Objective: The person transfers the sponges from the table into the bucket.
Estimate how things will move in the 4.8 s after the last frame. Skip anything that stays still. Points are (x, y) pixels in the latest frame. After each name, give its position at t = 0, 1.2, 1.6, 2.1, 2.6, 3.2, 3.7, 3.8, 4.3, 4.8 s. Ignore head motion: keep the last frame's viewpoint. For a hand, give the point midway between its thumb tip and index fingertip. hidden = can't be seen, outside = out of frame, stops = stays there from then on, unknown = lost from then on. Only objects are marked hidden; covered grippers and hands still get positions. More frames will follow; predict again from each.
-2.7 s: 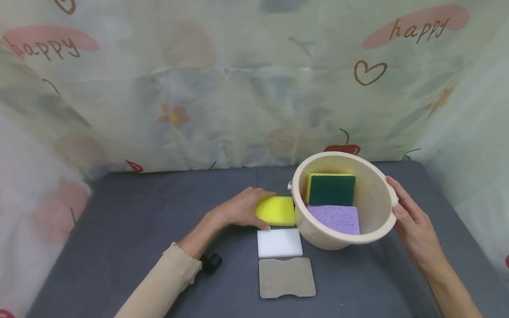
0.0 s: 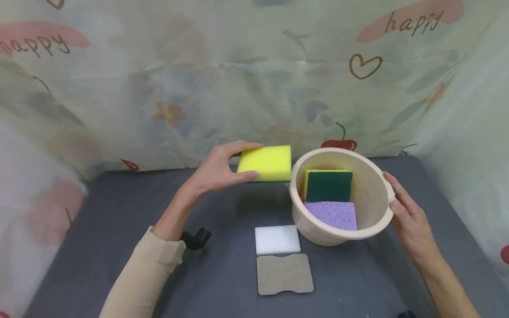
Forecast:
yellow sponge: (265, 164) (317, 178) (331, 186) (346, 191) (350, 197) (335, 211) stops
left hand: (261, 160) (308, 173) (322, 180) (337, 187) (342, 194) (341, 196) (340, 192) (336, 191) (308, 189) (285, 200)

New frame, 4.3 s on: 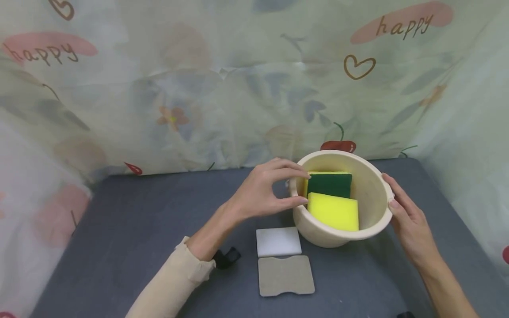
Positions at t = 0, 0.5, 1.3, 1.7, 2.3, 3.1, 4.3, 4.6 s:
white sponge: (278, 242) (278, 242) (278, 242) (278, 242) (278, 241) (278, 239) (267, 229) (268, 231)
left hand: (305, 189) (283, 200) (266, 220) (265, 232) (268, 238) (275, 235) (264, 224) (264, 226)

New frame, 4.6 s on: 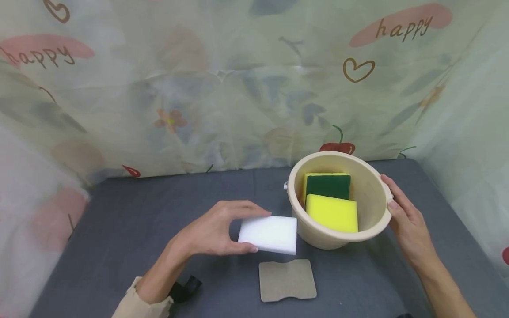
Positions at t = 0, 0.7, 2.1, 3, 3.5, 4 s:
white sponge: (267, 235) (280, 218) (323, 191) (344, 185) (347, 189) (342, 196)
left hand: (264, 229) (273, 216) (312, 192) (333, 185) stops

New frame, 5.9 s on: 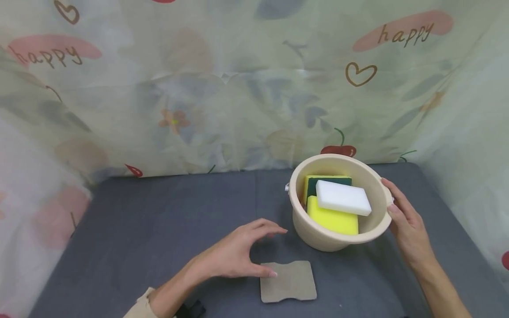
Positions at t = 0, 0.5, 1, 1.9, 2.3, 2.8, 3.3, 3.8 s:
grey-topped contoured sponge: (288, 282) (288, 282) (288, 281) (288, 275) (288, 272) (299, 266) (315, 244) (331, 212)
left hand: (281, 249) (284, 269) (286, 278) (283, 269) (282, 264) (289, 259) (300, 242) (315, 210)

